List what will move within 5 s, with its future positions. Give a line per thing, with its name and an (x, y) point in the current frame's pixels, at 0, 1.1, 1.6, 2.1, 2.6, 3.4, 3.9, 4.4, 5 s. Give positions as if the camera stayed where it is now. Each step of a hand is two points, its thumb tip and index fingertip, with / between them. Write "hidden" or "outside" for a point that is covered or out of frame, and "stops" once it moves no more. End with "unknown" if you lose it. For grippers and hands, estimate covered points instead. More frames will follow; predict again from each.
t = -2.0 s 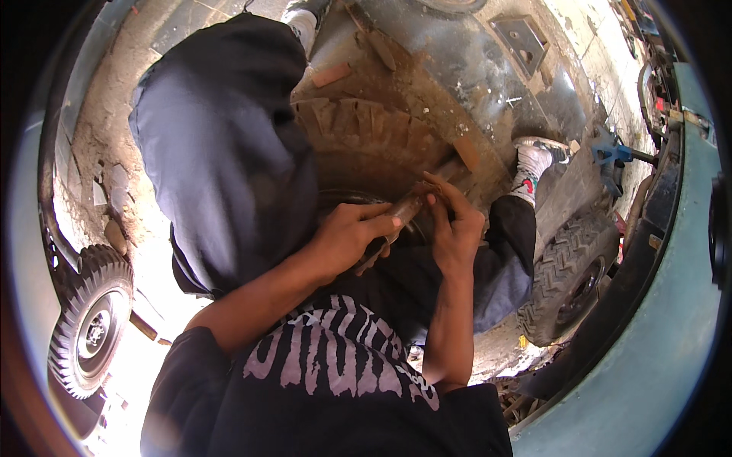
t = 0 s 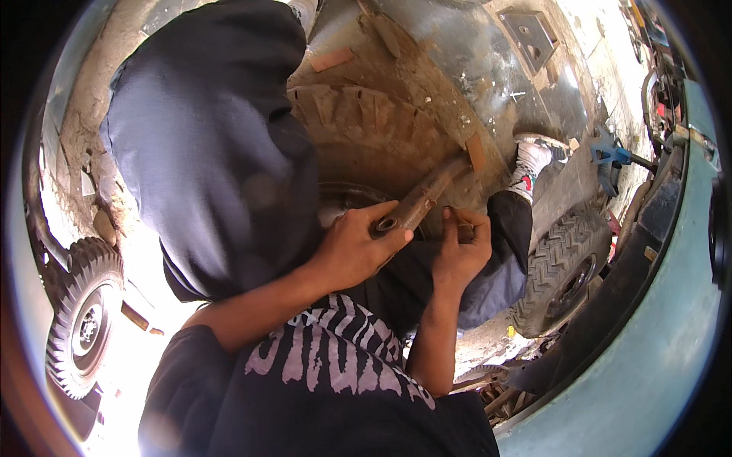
rusty metal pedal arm: (420, 201) (415, 204) (414, 204) (414, 203) (414, 203) (415, 199) (412, 199) (424, 196) (448, 168)
small piece of brown sandpaper: (462, 226) (439, 214) (420, 223) (425, 229) (440, 217) (395, 228) (389, 228) (479, 190) (495, 154)
left hand: (409, 237)/(396, 208) (395, 221)/(392, 206) (392, 226)/(389, 206) (388, 219)/(395, 207) (387, 217)/(391, 207) (385, 211)/(397, 203) (382, 211)/(397, 210) (412, 237)/(401, 202) (411, 173)/(421, 164)
right hand: (447, 211)/(456, 211) (437, 209)/(441, 210) (426, 211)/(417, 215) (434, 220)/(427, 219) (437, 215)/(444, 206) (411, 233)/(409, 218) (414, 234)/(409, 219) (479, 196)/(479, 181) (502, 160)/(502, 144)

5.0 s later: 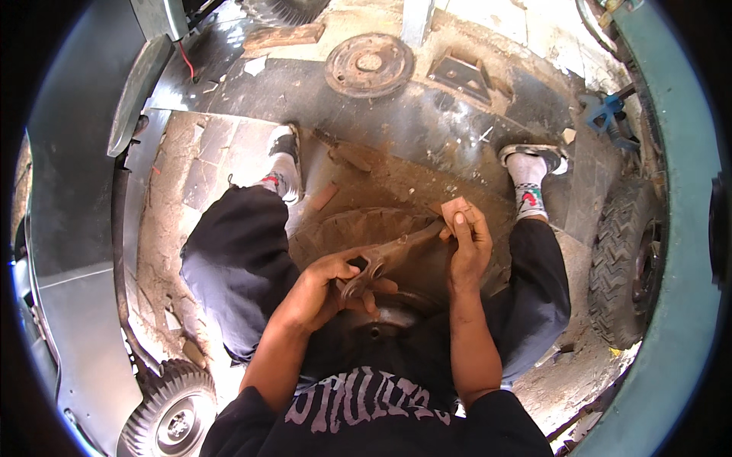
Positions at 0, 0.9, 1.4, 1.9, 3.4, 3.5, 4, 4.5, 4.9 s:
rusty metal pedal arm: (395, 249) (390, 252) (391, 253) (401, 253) (401, 266) (402, 264) (407, 263) stops
small piece of brown sandpaper: (454, 210) (430, 214) (434, 221) (429, 250) (423, 276) (428, 274) (437, 268) (436, 261) (420, 268)
left hand: (354, 267)/(381, 254) (352, 267)/(387, 251) (354, 257)/(388, 251) (365, 262)/(394, 261) (369, 282)/(392, 290) (370, 282)/(391, 290) (373, 286)/(392, 292) (384, 290)/(401, 292) (388, 289)/(400, 289)
right hand: (460, 213)/(459, 198) (436, 216)/(433, 204) (433, 220)/(433, 218) (435, 254)/(432, 243) (418, 281)/(424, 262) (422, 277)/(428, 257) (430, 274)/(435, 255) (429, 265)/(433, 255) (419, 268)/(425, 263)

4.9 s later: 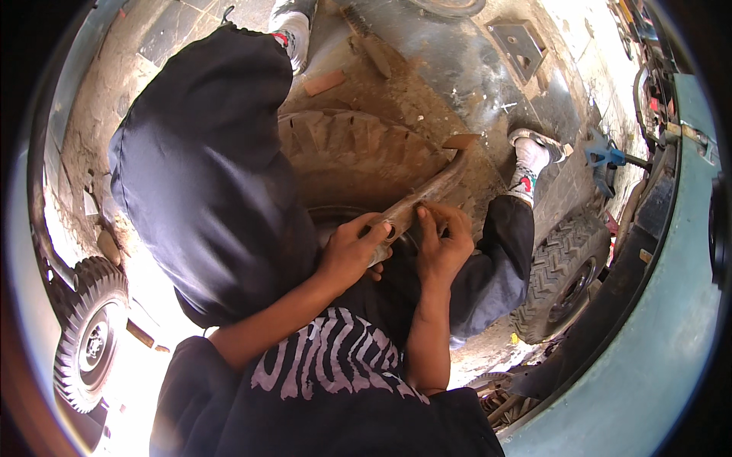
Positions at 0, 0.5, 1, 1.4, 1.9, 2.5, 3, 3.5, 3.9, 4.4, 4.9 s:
small piece of brown sandpaper: (424, 209) (400, 215) (439, 195) (411, 214) (443, 195) (435, 191) (436, 196) (427, 195) (425, 202) (455, 174) (426, 191)
left hand: (388, 222)/(391, 222) (385, 216)/(382, 219) (385, 211)/(387, 223) (382, 213)/(383, 219) (389, 218)/(384, 220) (380, 213)/(381, 221) (376, 212)/(379, 222) (371, 206)/(376, 219) (366, 205)/(372, 216) stops
right hand: (424, 209)/(431, 206) (410, 206)/(417, 208) (432, 197)/(439, 195) (418, 208)/(424, 209) (422, 205)/(425, 211) (418, 198)/(424, 201) (425, 199)/(431, 202) (430, 189)/(437, 192) (434, 188)/(440, 192) (443, 178)/(451, 183) (423, 192)/(429, 199)

